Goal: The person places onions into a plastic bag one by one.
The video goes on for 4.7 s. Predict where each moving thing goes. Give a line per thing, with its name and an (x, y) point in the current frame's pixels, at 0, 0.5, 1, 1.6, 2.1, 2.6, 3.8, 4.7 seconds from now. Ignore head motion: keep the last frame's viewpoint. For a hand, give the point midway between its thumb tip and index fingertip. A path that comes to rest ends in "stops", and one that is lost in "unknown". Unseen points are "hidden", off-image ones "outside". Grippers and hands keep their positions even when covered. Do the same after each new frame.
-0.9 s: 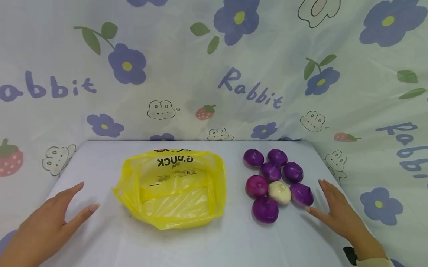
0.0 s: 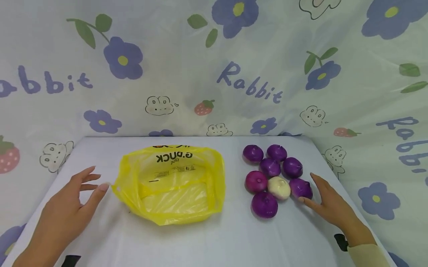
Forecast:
purple onion: (301, 189) (301, 189) (301, 189) (301, 189) (300, 189) (302, 189) (293, 179) (247, 179)
left hand: (91, 179) (108, 179) (113, 180) (112, 183) stops
right hand: (300, 187) (296, 191) (295, 191) (296, 191) (295, 191) (296, 191) (286, 182) (240, 181)

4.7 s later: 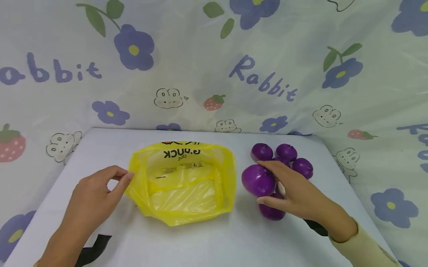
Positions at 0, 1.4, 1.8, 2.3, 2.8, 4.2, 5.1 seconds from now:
purple onion: (258, 180) (217, 185) (206, 184) (195, 182) (181, 184) (165, 177) (163, 169)
right hand: (251, 182) (209, 189) (197, 188) (185, 185) (171, 186) (156, 180) (154, 171)

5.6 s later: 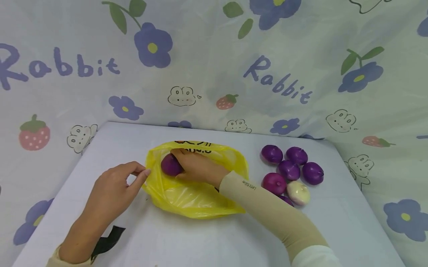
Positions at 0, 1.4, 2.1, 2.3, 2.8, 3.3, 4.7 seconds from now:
right hand: (164, 164) (165, 163) (167, 163) (168, 162) (173, 172) (184, 177) (230, 208)

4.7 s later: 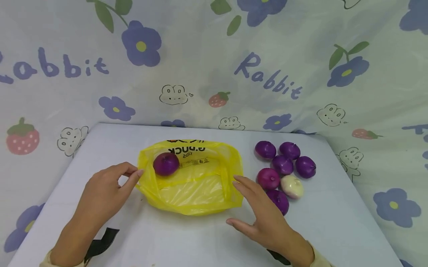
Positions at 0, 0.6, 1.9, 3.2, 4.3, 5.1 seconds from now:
purple onion: (278, 202) (278, 202) (278, 202) (265, 202) (265, 198) (265, 198)
right hand: (224, 204) (252, 200) (262, 204) (267, 206) stops

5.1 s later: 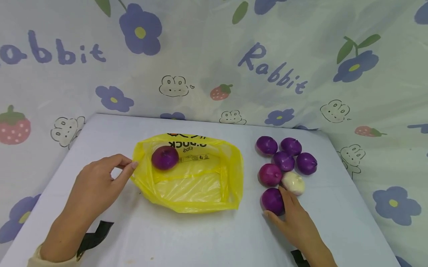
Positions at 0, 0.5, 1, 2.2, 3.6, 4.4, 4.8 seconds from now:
purple onion: (274, 201) (275, 203) (270, 199) (247, 185) (194, 167) (186, 157) (184, 152)
right hand: (267, 201) (267, 202) (262, 200) (238, 188) (184, 169) (177, 159) (177, 153)

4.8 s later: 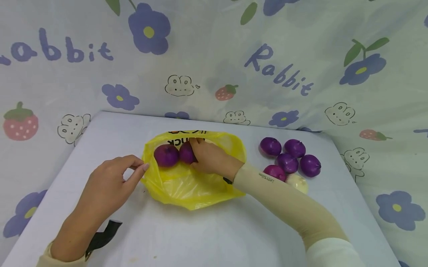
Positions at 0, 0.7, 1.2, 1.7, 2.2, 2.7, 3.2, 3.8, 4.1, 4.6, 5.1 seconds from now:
right hand: (182, 152) (180, 147) (184, 153) (186, 153) (184, 160) (185, 168) (194, 177) (236, 169) (250, 171) (263, 179) (285, 182)

